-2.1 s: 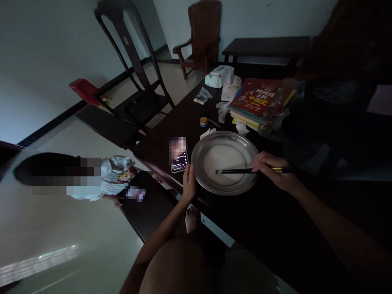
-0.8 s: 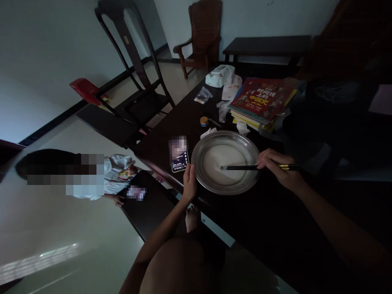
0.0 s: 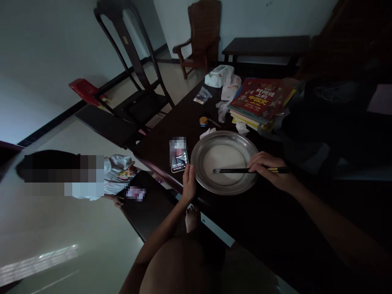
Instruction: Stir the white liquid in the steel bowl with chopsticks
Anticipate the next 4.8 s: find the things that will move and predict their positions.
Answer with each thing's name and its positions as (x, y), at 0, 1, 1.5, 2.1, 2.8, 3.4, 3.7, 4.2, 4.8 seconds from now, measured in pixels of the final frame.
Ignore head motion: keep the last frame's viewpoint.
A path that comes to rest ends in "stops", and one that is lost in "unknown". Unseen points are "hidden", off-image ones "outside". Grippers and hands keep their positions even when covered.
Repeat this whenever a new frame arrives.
pair of black chopsticks with gold bands: (252, 171) (254, 171) (257, 165) (251, 167) (250, 167) (253, 169) (258, 169) (251, 166) (250, 169)

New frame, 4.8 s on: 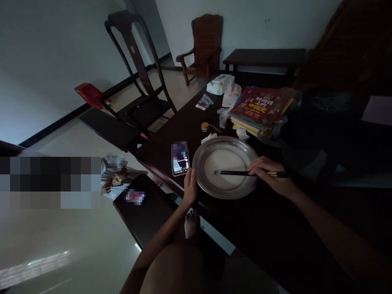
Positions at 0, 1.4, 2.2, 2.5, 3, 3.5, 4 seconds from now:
pair of black chopsticks with gold bands: (252, 173) (252, 171) (260, 170) (257, 170) (255, 174) (258, 169) (256, 174)

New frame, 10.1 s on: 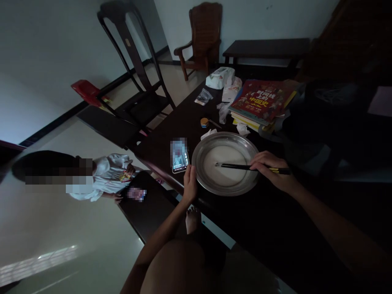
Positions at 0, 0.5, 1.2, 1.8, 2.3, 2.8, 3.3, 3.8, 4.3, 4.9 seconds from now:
pair of black chopsticks with gold bands: (253, 167) (260, 170) (259, 171) (261, 170) (252, 169) (261, 168) (252, 170) (261, 166) (251, 168) (260, 170)

